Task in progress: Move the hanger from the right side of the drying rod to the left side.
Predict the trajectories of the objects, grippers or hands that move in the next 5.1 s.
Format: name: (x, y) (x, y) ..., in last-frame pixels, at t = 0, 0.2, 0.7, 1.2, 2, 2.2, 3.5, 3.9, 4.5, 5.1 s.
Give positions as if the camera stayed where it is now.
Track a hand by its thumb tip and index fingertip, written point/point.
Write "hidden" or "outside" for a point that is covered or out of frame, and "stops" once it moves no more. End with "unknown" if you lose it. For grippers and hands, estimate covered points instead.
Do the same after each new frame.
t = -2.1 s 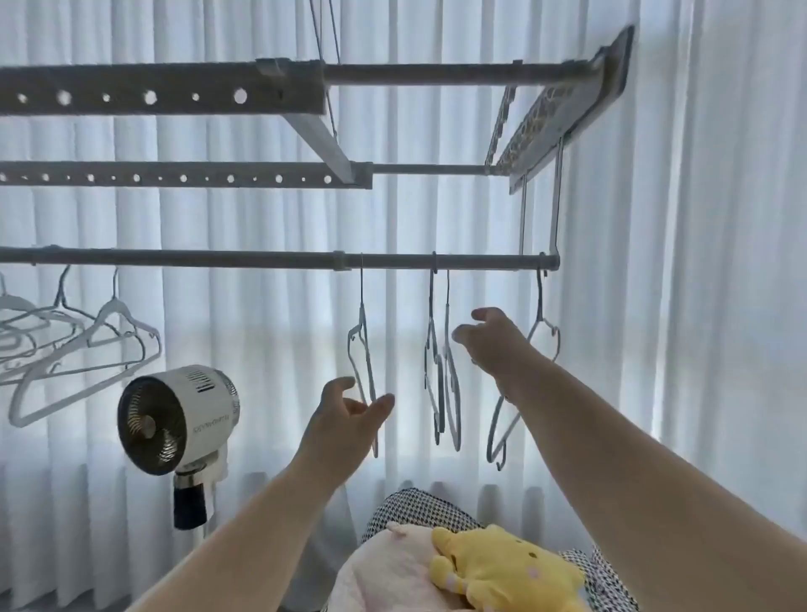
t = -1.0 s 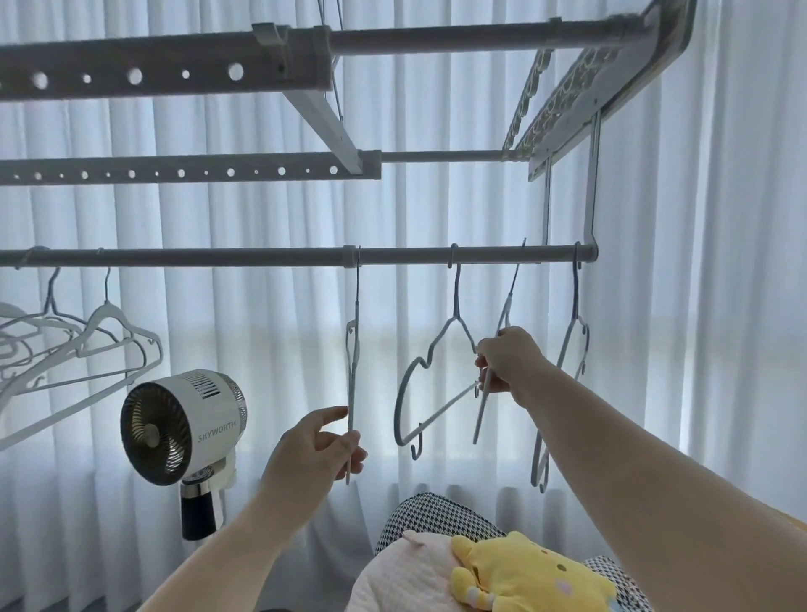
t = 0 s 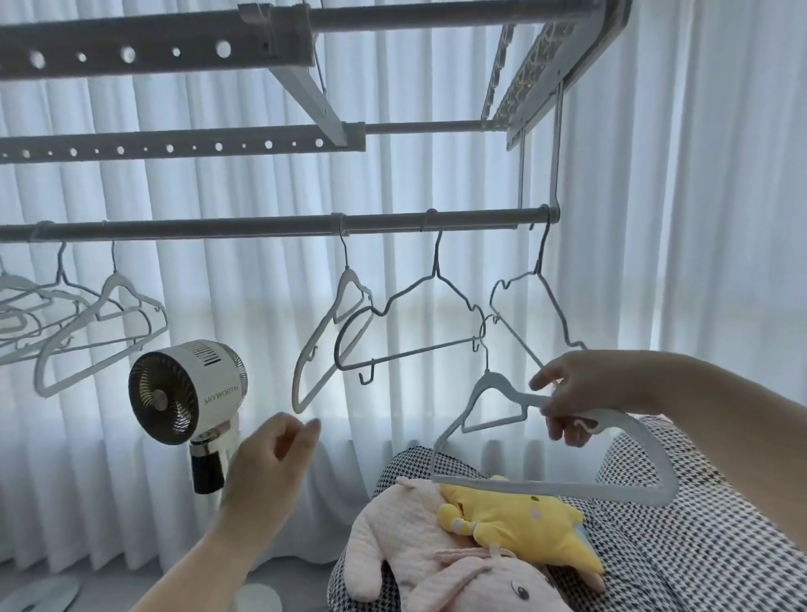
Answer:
white plastic hanger: (536, 442) (560, 495) outside (374, 569) (512, 337) (498, 337) (494, 310) (508, 324) (498, 330) (498, 330)
gray wire hanger: (414, 326) (414, 326) (414, 326) (414, 326) (414, 326) (414, 326) (414, 326) (414, 326) (414, 326) (378, 335)
gray wire hanger: (536, 322) (536, 322) (536, 322) (566, 328) (581, 338) (574, 338) (570, 334) (576, 335) (597, 333) (565, 312)
left hand: (317, 417)/(311, 451) (395, 485)/(400, 508) (331, 600)/outside (368, 465)/(368, 484) (471, 308)/(498, 312) (467, 304)/(473, 311) (468, 281)/(480, 296) (476, 294)/(501, 295) (481, 273)/(460, 275) (360, 329)/(365, 348)
right hand: (542, 410)/(526, 394) (575, 446)/(551, 450) (579, 574)/(559, 585) (633, 367)/(623, 330) (590, 347)/(571, 320) (580, 347)/(562, 322) (561, 358)/(548, 333) (560, 355)/(549, 330) (567, 333)/(563, 307) (462, 308)/(467, 279)

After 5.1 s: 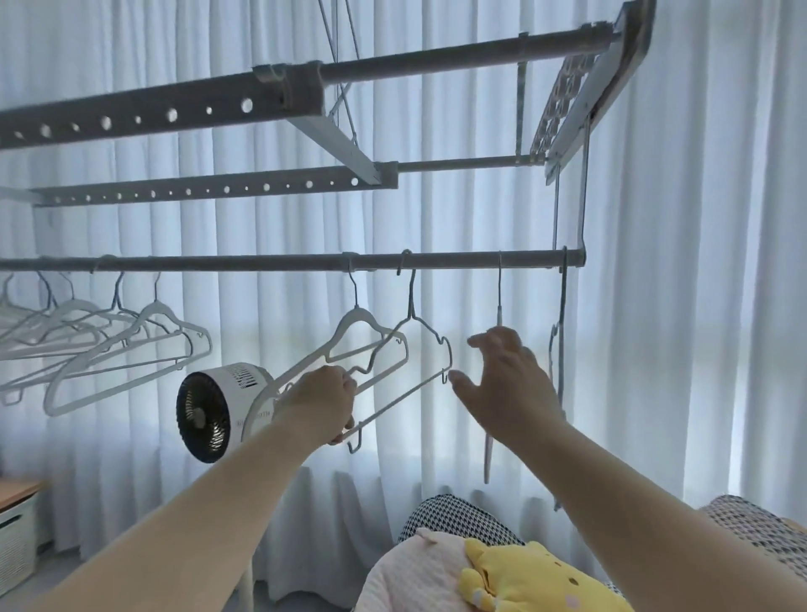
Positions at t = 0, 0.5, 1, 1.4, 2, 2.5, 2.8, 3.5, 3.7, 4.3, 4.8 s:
white plastic hanger: (493, 397) (493, 397) (493, 397) (493, 397) (493, 397) (493, 397) (493, 397) (489, 379) (520, 386) stops
gray wire hanger: (385, 379) (398, 356) (398, 441) (354, 548) outside outside outside (322, 539) (369, 472) (412, 412) (426, 388)
left hand: (347, 376)/(352, 396) (361, 327)/(373, 344) (347, 397)/(364, 421) (175, 498)/(187, 540) outside outside outside (330, 460)/(341, 477) (391, 376)/(401, 392) (422, 329)/(431, 335) (426, 321)/(433, 324)
right hand: (452, 362)/(466, 329) (514, 396)/(500, 350) (493, 371)/(484, 333) (391, 411)/(383, 379) (2, 485)/outside outside outside (512, 373)/(515, 334) (545, 366)/(555, 328) (567, 395)/(546, 392) (563, 385)/(531, 363)

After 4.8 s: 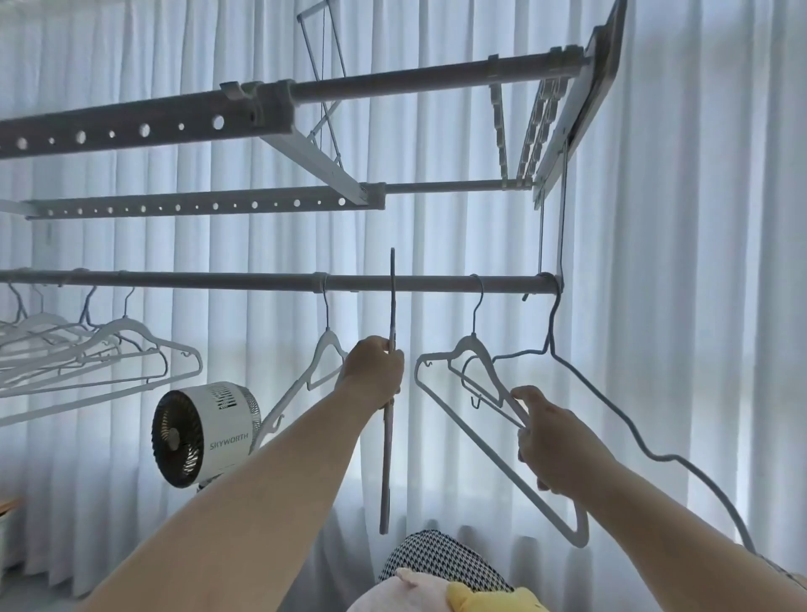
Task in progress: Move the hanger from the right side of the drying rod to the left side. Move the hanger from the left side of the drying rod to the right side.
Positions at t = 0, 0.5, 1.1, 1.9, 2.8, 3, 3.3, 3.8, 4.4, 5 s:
white plastic hanger: (497, 423) (490, 428) (466, 448) hidden hidden hidden hidden hidden hidden hidden
gray wire hanger: (388, 423) (395, 430) (402, 408) (402, 408) (402, 408) (402, 408) (402, 408) (402, 408) (402, 408) hidden
white plastic hanger: (101, 372) (101, 372) (101, 372) (101, 372) (88, 386) (95, 411) (105, 423) (95, 453) outside outside
left hand: (392, 349)/(399, 352) (399, 368)/(390, 365) (286, 375)/(304, 383) outside (25, 351)/(30, 367) (51, 365)/(46, 378) (22, 378)/(22, 392) (3, 411)/(13, 406) outside/(47, 425) (12, 412)/(32, 405)
right hand: (538, 425)/(505, 399) (507, 406)/(502, 376) (422, 380)/(414, 373) (141, 361)/(155, 353) (203, 291)/(215, 266) (203, 301)/(207, 277) (171, 323)/(201, 297) (152, 343)/(142, 358) (70, 349)/(56, 357) (89, 318)/(102, 323)

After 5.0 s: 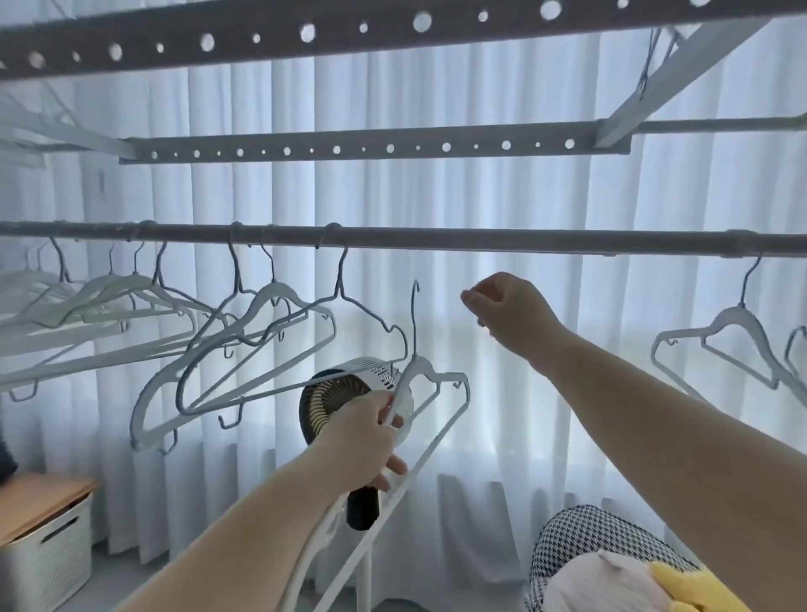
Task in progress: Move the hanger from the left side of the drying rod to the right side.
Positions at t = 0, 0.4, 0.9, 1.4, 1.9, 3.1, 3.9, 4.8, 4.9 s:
white plastic hanger: (391, 454) (376, 356) (411, 365) (389, 358) stops
gray wire hanger: (296, 353) (296, 353) (296, 353) (296, 353) (317, 360) (303, 396) outside outside outside
left hand: (387, 419)/(407, 408) (380, 311)/(394, 305) (407, 326)/(421, 320) (363, 274)/(350, 265) (283, 326)/(285, 348) (258, 348)/(261, 371) outside outside outside
right hand: (463, 291)/(465, 298) (496, 249)/(493, 216) (491, 247)/(490, 218) (457, 245)/(452, 218) (473, 271)/(471, 238) (433, 277)/(430, 234) (33, 439)/(15, 455) outside outside

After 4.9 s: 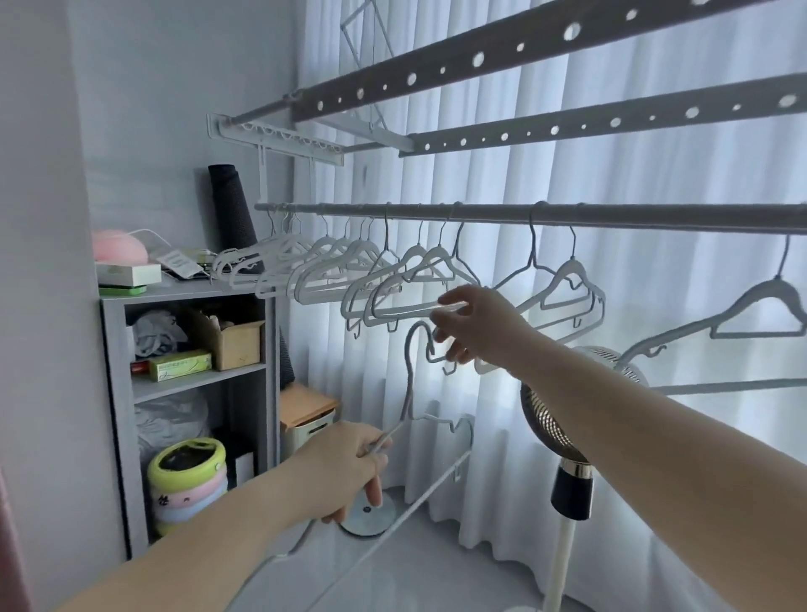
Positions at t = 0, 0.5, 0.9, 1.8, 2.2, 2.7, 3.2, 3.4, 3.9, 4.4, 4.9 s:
white plastic hanger: (738, 343) (746, 345) (557, 315) stops
gray wire hanger: (372, 492) (487, 424) (593, 367) (668, 363) (688, 368) (505, 298) stops
gray wire hanger: (426, 290) (426, 290) (426, 290) (426, 290) (426, 290) (426, 290) (426, 290) (426, 290) (428, 285) (456, 284) (440, 320)
left hand: (387, 442)/(399, 430) (508, 390)/(523, 377) (633, 315)/(649, 307) (724, 306)/(713, 295) (739, 309)/(720, 303) (638, 275)/(652, 282) (422, 260)/(420, 257) (406, 265)/(404, 249) (404, 264)/(408, 278) (441, 261)/(445, 275) (425, 298)/(425, 298)
right hand: (429, 311)/(430, 306) (631, 331)/(623, 329) (772, 243)/(773, 210) (793, 236)/(787, 193) (784, 240)/(786, 197) (748, 197)/(745, 162) (523, 215)/(522, 191) (501, 212)/(507, 196) (516, 211)/(519, 206) (526, 212)/(527, 203) (484, 239)/(479, 218)

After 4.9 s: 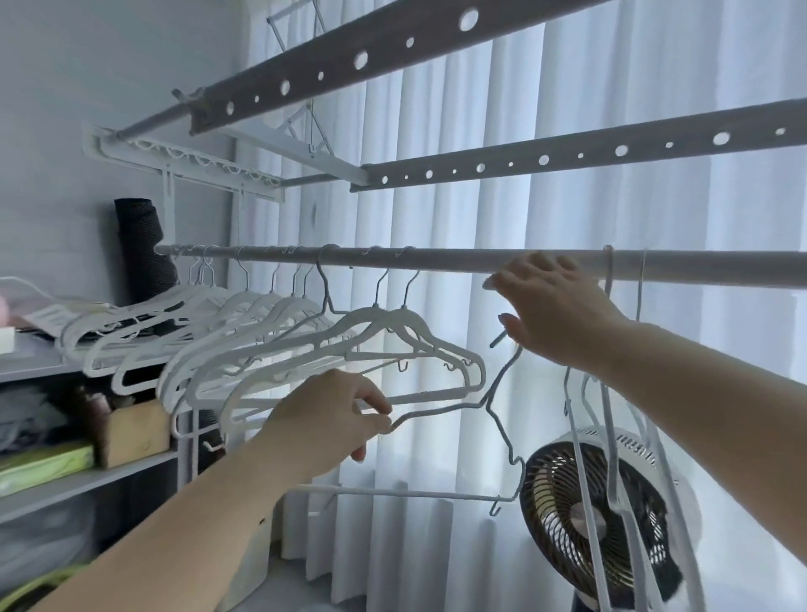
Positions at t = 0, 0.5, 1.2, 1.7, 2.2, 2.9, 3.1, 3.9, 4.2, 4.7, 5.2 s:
gray wire hanger: (422, 454) (358, 585) outside outside (336, 522) (480, 429) (484, 433) (477, 437) stops
white plastic hanger: (372, 366) (372, 366) (372, 366) (372, 366) (372, 366) (372, 366) (372, 366) (372, 366) (372, 366) (375, 386) (394, 374)
left hand: (394, 410)/(393, 417) (246, 495)/(234, 499) outside outside (392, 407)/(415, 421) (494, 343)/(514, 364) (499, 355)/(520, 363) (373, 322)/(372, 311) (337, 348)/(330, 324) (308, 364)/(319, 385) (343, 343)/(329, 371)
right hand: (489, 304)/(476, 268) (455, 395)/(457, 406) (170, 439)/(118, 470) (305, 375)/(289, 424) (584, 297)/(564, 283) (610, 276)/(604, 248) (606, 274)/(603, 252) (548, 261)/(552, 222) (483, 250)/(487, 217) (512, 266)/(525, 250) (508, 273)/(521, 252)

